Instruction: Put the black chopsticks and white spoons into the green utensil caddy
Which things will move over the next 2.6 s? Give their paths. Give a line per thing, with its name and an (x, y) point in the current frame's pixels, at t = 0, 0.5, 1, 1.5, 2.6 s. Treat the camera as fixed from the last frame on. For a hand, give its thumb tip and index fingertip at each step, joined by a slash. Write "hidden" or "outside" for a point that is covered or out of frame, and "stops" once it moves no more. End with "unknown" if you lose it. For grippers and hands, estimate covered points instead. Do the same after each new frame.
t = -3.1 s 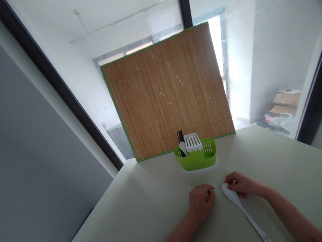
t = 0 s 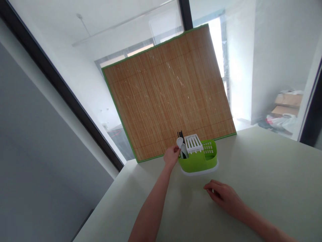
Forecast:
left hand: (179, 149)/(179, 149) (183, 151)/(183, 154) (177, 151)/(175, 150) (177, 158)/(177, 161) outside/(227, 238)
right hand: (210, 190)/(205, 191) (211, 192)/(205, 194) (210, 192)/(205, 195) (211, 194)/(206, 196) (204, 160)/(210, 146)

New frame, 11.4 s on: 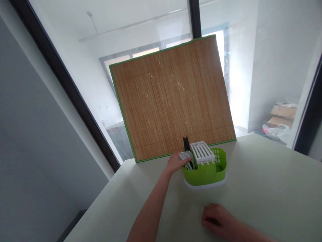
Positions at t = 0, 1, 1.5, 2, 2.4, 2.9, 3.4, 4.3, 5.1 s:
bunch of white spoons: (188, 160) (156, 154) (113, 225) (114, 225) (116, 222) (119, 222) (118, 226) stops
bundle of black chopsticks: (187, 147) (187, 147) (187, 147) (187, 147) (187, 147) (187, 147) (187, 147) (191, 155) (180, 145)
left hand: (190, 159)/(184, 154) (158, 139)/(155, 141) (124, 203)/(126, 198) (126, 203)/(127, 201) (127, 200)/(127, 195) (122, 222)/(116, 203) (123, 221)/(119, 202) (192, 152)/(191, 148) (171, 136)/(173, 136)
right hand: (204, 224)/(207, 230) (205, 224)/(208, 231) (205, 227)/(209, 235) (205, 227)/(209, 234) (205, 228)/(209, 234) (205, 229)/(210, 236) (205, 227)/(209, 235) (205, 228)/(207, 234) (205, 227)/(207, 234)

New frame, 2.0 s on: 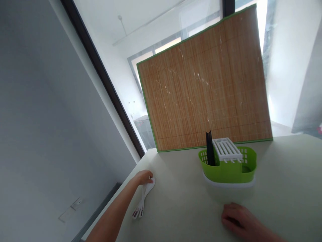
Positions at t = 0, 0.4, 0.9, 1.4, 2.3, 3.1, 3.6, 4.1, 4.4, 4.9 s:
bundle of black chopsticks: (210, 150) (210, 150) (210, 150) (210, 150) (218, 148) (208, 137) (147, 157) (130, 185) (133, 189) (128, 199)
left hand: (151, 182)/(152, 181) (152, 180)/(151, 176) (149, 196)/(144, 180) (149, 195)/(146, 180) (214, 148)/(212, 143) (192, 129)/(193, 130) (146, 138)/(148, 144) (135, 175)/(135, 183) (139, 177)/(138, 183) (138, 179)/(137, 183)

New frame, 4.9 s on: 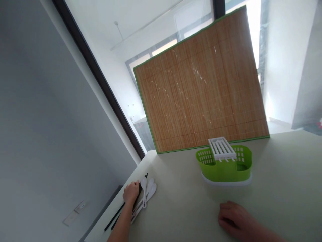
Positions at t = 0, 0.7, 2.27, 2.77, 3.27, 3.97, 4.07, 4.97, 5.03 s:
green utensil caddy: (224, 165) (225, 164) (148, 156) stops
bundle of black chopsticks: (128, 201) (119, 201) (119, 201) (119, 201) (119, 201) (126, 203) stops
left hand: (137, 181)/(137, 185) (220, 173)/(213, 169) (137, 165)/(135, 157) (144, 192)/(141, 186) (143, 201)/(143, 196) (133, 203)/(128, 198) (132, 203)/(128, 199) (131, 207)/(128, 202) (132, 207)/(128, 202)

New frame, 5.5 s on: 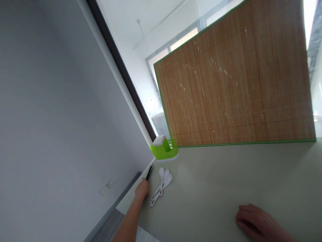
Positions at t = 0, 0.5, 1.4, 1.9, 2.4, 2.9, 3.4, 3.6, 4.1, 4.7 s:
bunch of white spoons: (162, 186) (162, 186) (162, 186) (162, 186) (162, 186) (161, 185) (165, 185) (169, 186) (227, 203) (239, 210)
bundle of black chopsticks: (146, 181) (219, 196) (263, 218) (265, 219) stops
left hand: (145, 184)/(145, 183) (214, 204)/(216, 198) unknown
right hand: (238, 221)/(240, 228) (249, 205)/(241, 191) (252, 200)/(249, 201) (252, 197)/(249, 197) (253, 198)/(252, 198) (256, 199)/(253, 196) (255, 200)/(252, 197) (254, 200)/(253, 197) (254, 199)/(252, 198) (251, 200)/(260, 208)

